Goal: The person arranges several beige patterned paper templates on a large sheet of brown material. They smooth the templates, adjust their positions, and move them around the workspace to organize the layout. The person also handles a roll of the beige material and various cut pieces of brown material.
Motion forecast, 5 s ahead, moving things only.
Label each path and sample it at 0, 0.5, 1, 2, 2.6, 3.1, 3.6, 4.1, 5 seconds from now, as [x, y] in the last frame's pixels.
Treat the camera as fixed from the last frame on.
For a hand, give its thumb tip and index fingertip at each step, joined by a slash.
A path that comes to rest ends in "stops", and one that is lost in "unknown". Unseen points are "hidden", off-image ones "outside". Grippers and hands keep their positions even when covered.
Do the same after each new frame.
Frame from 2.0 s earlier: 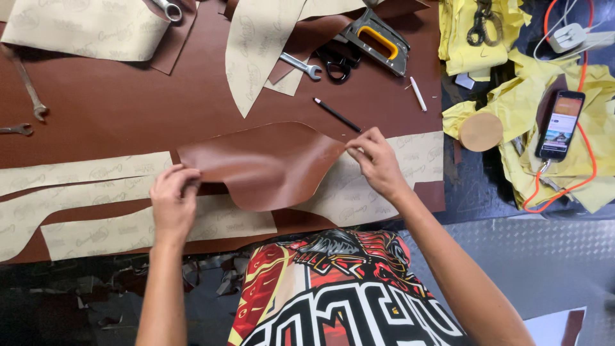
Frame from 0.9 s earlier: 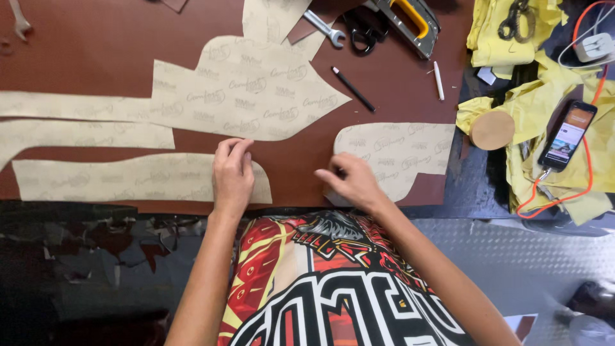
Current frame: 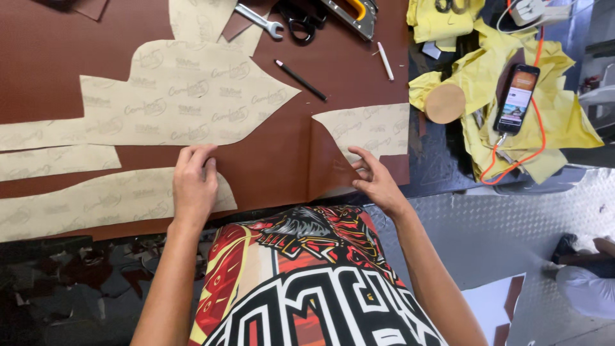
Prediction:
pointed beige template with brown reverse: [187, 98] [197, 97] [210, 99] outside outside outside [172, 104] [189, 112] [204, 117]
pointed beige template with brown reverse: [357, 135] [358, 133] [338, 161] stops
left hand: [211, 160]/[213, 147] [217, 157]/[219, 145] [253, 142]/[255, 128] outside unknown
right hand: [355, 187]/[348, 151] [363, 186]/[355, 150] [331, 193]/[328, 161] [339, 175]/[335, 164] [346, 169]/[341, 159] [277, 132]/[281, 83] [284, 109]/[291, 84] [290, 103]/[295, 90] [305, 100]/[302, 90]

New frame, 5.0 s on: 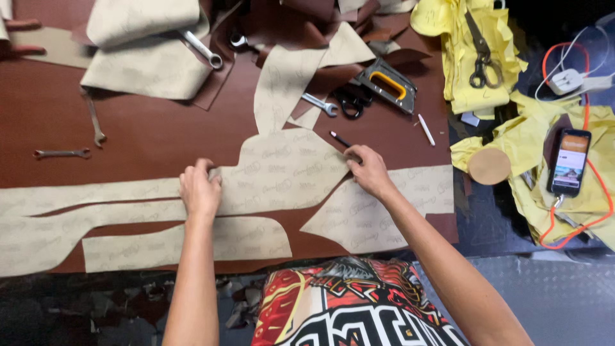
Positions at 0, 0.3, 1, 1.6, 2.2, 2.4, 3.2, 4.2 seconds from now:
pointed beige template with brown reverse: [274, 175] [276, 164] [275, 185] [273, 187] [275, 173] [277, 172] [278, 173] [274, 168]
black pencil: [342, 141] [342, 141] [342, 141] [342, 141] [342, 141] [342, 141] [347, 138] [418, 174]
left hand: [218, 178]/[211, 165] [195, 192]/[198, 184] [199, 216]/[204, 207] [186, 205]/[179, 192] [204, 183]/[195, 171] [184, 184]/[178, 173] [226, 185]/[214, 167] [310, 203]/[310, 181]
right hand: [349, 161]/[347, 154] [360, 167]/[355, 163] [356, 182]/[354, 170] [362, 169]/[362, 168] [354, 155]/[356, 152] [356, 156]/[358, 153] [362, 151]/[366, 143] [417, 193]/[421, 183]

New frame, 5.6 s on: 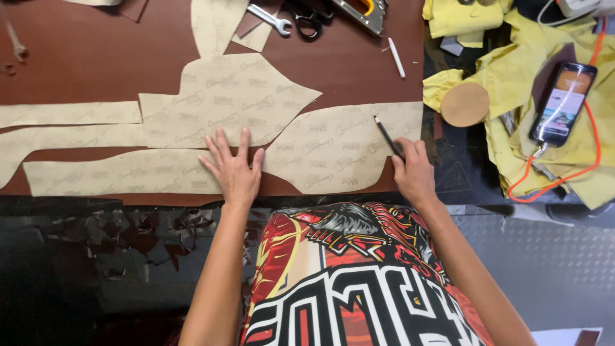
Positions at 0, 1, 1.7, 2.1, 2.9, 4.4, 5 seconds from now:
pointed beige template with brown reverse: [229, 106] [228, 108] [223, 109] [279, 136] stops
pointed beige template with brown reverse: [341, 147] [341, 147] [326, 153] [335, 145] [330, 143] [364, 156] [364, 156]
left hand: [261, 151]/[246, 129] [223, 142]/[187, 126] [232, 150]/[209, 134] [269, 162]/[259, 148] [260, 157]/[254, 147] [225, 183]/[196, 165] [274, 136]/[274, 121]
right hand: [394, 158]/[397, 142] [304, 99]/[306, 91] [379, 112]/[382, 104] [409, 145]/[419, 136] [406, 144]/[414, 140] [348, 164]/[344, 138] [355, 159]/[355, 134]

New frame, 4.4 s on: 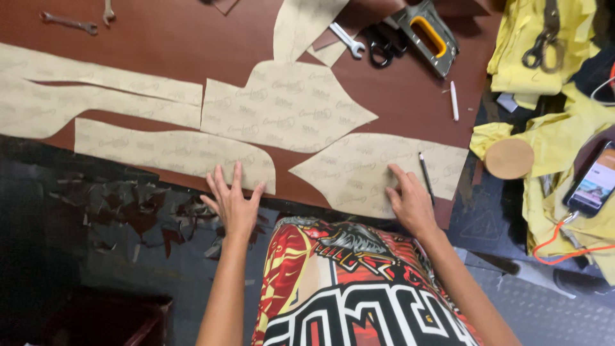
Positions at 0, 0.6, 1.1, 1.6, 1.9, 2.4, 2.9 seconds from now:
staple gun with yellow handle: [428, 37] [428, 37] [428, 37] [456, 28] outside stops
black-handled scissors: [381, 49] [381, 49] [381, 49] [417, 49] [406, 16] outside outside
leaf-shaped beige piece: [300, 27] [300, 27] [346, 31] [334, 10] outside outside outside
small beige rectangular scrap: [330, 53] [330, 53] [346, 54] [359, 56] [348, 24] [341, 13] [335, 2]
left hand: [263, 186]/[238, 163] [331, 152]/[334, 138] [393, 85]/[411, 29] [395, 41]/outside [390, 6]/outside [363, 4]/outside [246, 22]/outside
right hand: [389, 192]/[391, 166] [397, 189]/[402, 165] [444, 110]/[487, 70] [450, 46]/[488, 16] [441, 13]/outside [442, 43]/[465, 19] [412, 79]/[416, 65]

